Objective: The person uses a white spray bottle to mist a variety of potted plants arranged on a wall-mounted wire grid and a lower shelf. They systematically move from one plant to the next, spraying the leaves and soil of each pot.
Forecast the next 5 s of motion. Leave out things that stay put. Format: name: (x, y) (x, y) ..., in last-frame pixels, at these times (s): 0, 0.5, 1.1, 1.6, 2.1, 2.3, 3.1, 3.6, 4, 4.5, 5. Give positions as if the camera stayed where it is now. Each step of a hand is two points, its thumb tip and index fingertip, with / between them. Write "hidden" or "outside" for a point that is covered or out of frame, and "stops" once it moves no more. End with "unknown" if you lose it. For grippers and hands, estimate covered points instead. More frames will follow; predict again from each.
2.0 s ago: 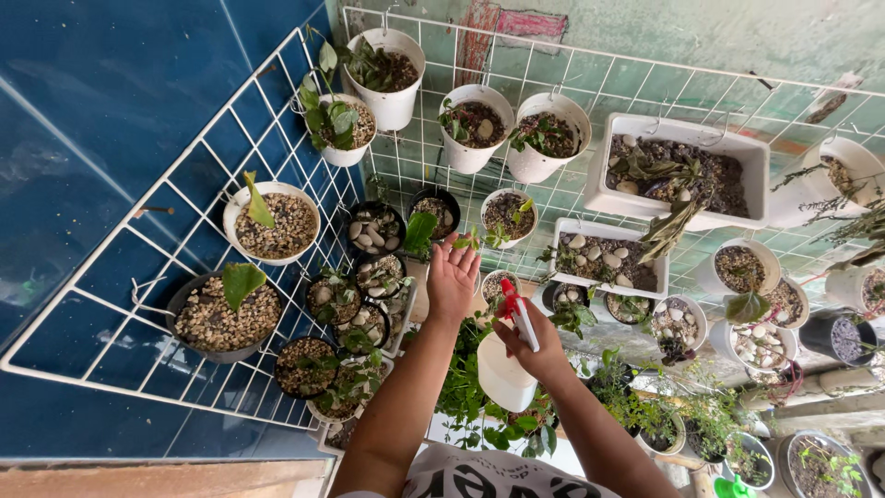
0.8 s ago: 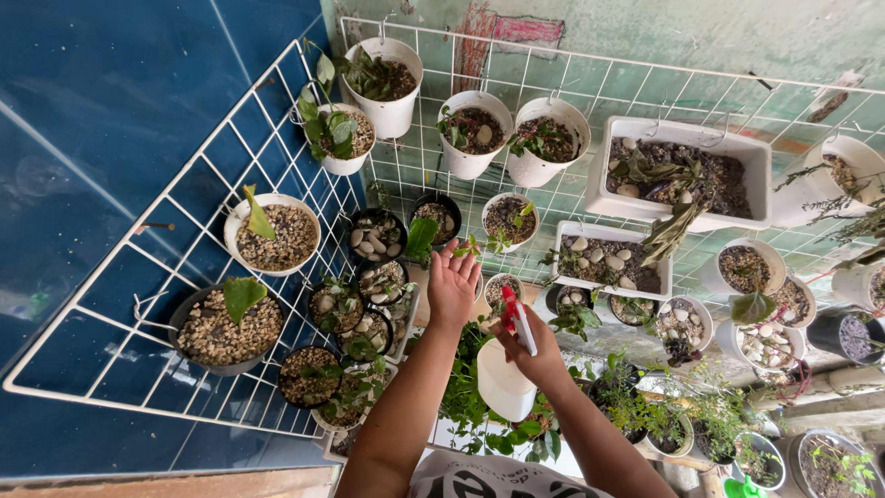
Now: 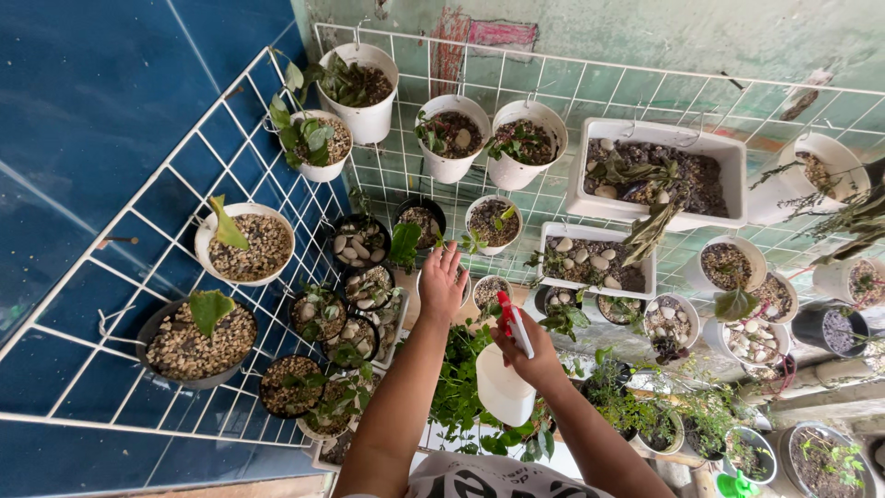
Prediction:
white spray bottle with red nozzle: (506, 367) (523, 374) (519, 373) (520, 370) (521, 362) (518, 353) (536, 348) (534, 358) (515, 368) (476, 364) (463, 361)
left hand: (430, 254)/(441, 242) (474, 270)/(470, 243) (473, 268)/(469, 249) (471, 273)/(466, 249) (472, 272)/(470, 245) (471, 272)/(468, 246) (481, 276)/(464, 245) (475, 279)/(462, 248) (457, 291)/(445, 262) (427, 302)/(413, 277) (413, 300)/(402, 277)
right hand: (492, 331)/(499, 328) (506, 339)/(511, 328) (502, 332)/(510, 331) (501, 331)/(507, 325) (502, 327)/(506, 312) (500, 321)/(507, 316) (521, 314)/(527, 303) (516, 319)/(523, 314) (494, 339)/(497, 324) (454, 332)/(461, 328) (437, 330)/(445, 322)

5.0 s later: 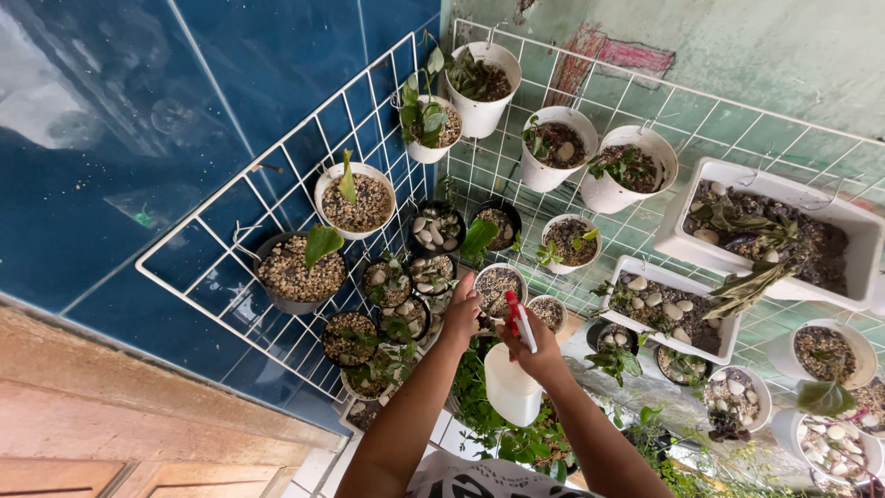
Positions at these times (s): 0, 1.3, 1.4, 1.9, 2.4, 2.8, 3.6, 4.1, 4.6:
white spray bottle with red nozzle: (514, 367) (516, 373) (515, 374) (515, 376) (529, 369) (539, 367) (514, 360) (515, 361) (511, 367)
left hand: (477, 297)/(471, 273) (436, 261)/(459, 250) (435, 260)/(457, 250) (438, 258)/(459, 247) (473, 241)/(469, 227) (478, 234)/(459, 215) (464, 267)/(441, 239) stops
right hand: (497, 329)/(506, 324) (495, 336)/(502, 333) (493, 336)/(500, 335) (493, 339)/(502, 338) (515, 340)/(516, 320) (527, 336)/(527, 316) (497, 325)/(500, 316) (495, 327)/(498, 318) (488, 333)/(492, 327)

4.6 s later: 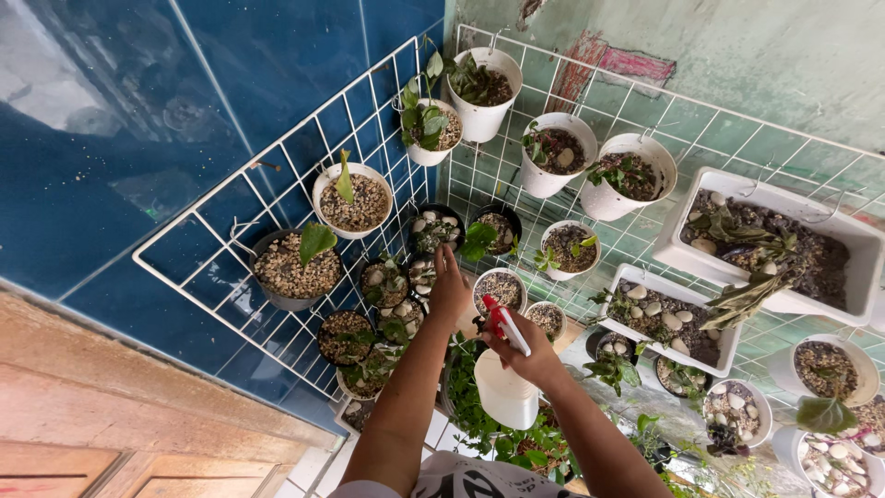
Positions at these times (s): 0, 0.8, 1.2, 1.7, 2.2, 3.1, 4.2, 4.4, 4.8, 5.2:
white spray bottle with red nozzle: (506, 371) (530, 367) (558, 368) (603, 361) (626, 365) (588, 351) (583, 344) (588, 353) (608, 362) (614, 372)
left hand: (463, 276)/(442, 244) (513, 324)/(511, 296) (549, 393)/(550, 336) (585, 378)/(589, 329) (612, 364)/(623, 323) (576, 347)/(584, 312) (570, 347)/(573, 314) (580, 345)/(587, 315) (590, 350)/(602, 325) (596, 344)/(609, 334)
right hand: (484, 336)/(489, 331) (532, 338)/(536, 327) (568, 340)/(570, 324) (604, 355)/(623, 287) (635, 327)/(649, 293) (595, 316)/(610, 281) (606, 339)/(610, 273) (602, 328)/(612, 287) (617, 333)/(633, 298) (621, 342)/(632, 307)

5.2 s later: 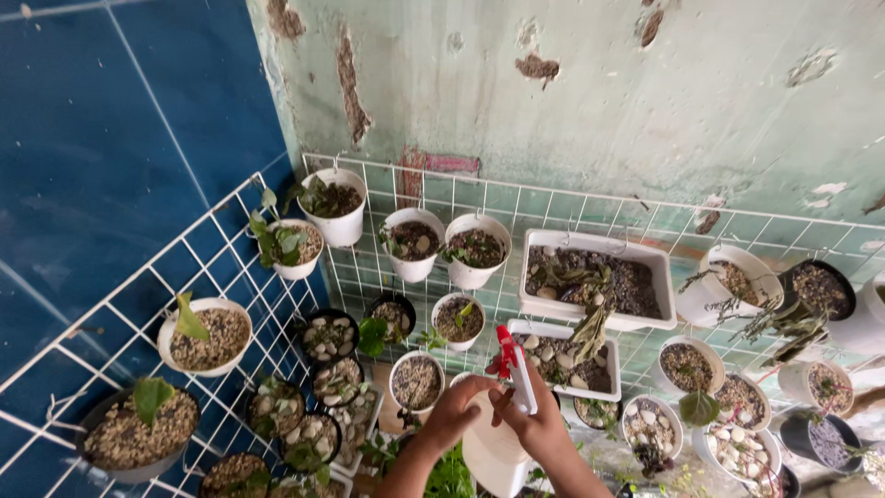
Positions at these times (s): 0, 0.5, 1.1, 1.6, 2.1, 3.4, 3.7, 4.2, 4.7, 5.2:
white spray bottle with red nozzle: (501, 426) (517, 449) (515, 440) (517, 432) (519, 433) (432, 412) (414, 406) (394, 411) (375, 436) (376, 469)
left hand: (477, 404)/(496, 389) (464, 297)/(453, 262) (456, 271)/(457, 231) (447, 273)/(442, 231) (440, 278)/(434, 239) (390, 368)/(386, 348) (366, 372)/(368, 353) (338, 382)/(339, 360) (326, 395)/(329, 374) (331, 418)/(337, 395)
right hand: (495, 396)/(497, 360) (507, 411)/(509, 383) (513, 411)/(513, 377) (520, 392)/(516, 374) (522, 388)/(521, 370) (427, 369)/(430, 341) (416, 362)/(418, 351) (396, 363)/(401, 351) (374, 391)/(378, 374) (377, 431)/(381, 408)

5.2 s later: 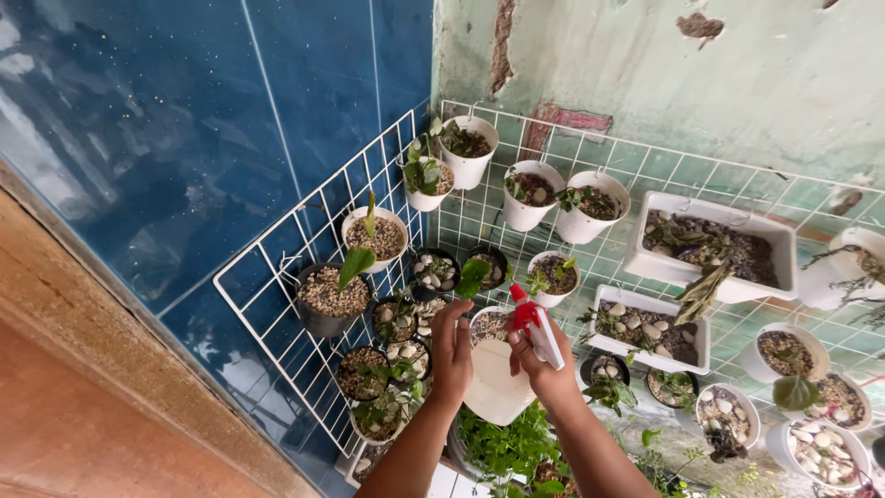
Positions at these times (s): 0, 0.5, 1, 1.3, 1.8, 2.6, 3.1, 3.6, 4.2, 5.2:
white spray bottle with red nozzle: (505, 365) (515, 410) (513, 467) (506, 483) (440, 478) (394, 483) (394, 470) (398, 458) (391, 459) outside
left hand: (465, 322)/(469, 307) (469, 353)/(479, 337) (469, 395)/(477, 378) (465, 397)/(473, 378) (386, 382)/(394, 358) (390, 324)/(370, 285) (397, 312)/(372, 269) (398, 310)/(364, 266) (397, 308)/(359, 265) (367, 382)/(358, 356)
right hand: (510, 335)/(511, 320) (514, 374)/(513, 359) (521, 422)/(516, 398) (510, 435)/(509, 408) (448, 432)/(450, 402) (399, 432)/(408, 404) (401, 419)/(408, 395) (408, 407)/(418, 380) (396, 413)/(405, 398) (426, 461)/(428, 434)

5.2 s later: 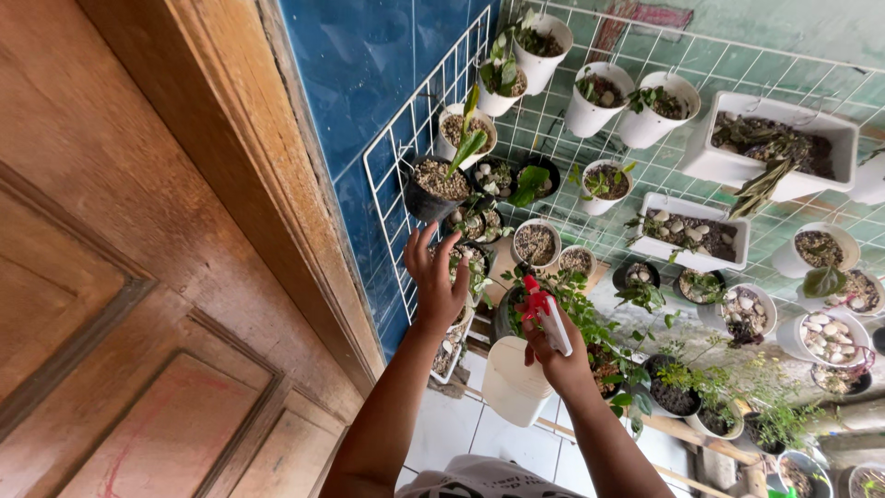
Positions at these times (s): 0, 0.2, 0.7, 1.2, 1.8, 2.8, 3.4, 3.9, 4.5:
white spray bottle with red nozzle: (520, 362) (530, 381) (547, 401) (549, 393) (542, 395) (530, 381) (523, 380) (523, 383) (527, 392)
left hand: (464, 259)/(456, 236) (452, 278)/(454, 260) (483, 307)/(477, 291) (451, 299)/(447, 281) (463, 282)/(456, 267) (450, 273)/(441, 248) (449, 275)/(426, 247) (437, 284)/(431, 255) (435, 283)/(448, 270)
right hand: (525, 321)/(522, 302) (534, 337)/(532, 317) (538, 365)/(533, 354) (532, 357)/(529, 347) (520, 356)/(522, 350) (514, 346)/(510, 334) (503, 346)/(505, 338) (503, 348)/(503, 332) (510, 367)/(509, 352)

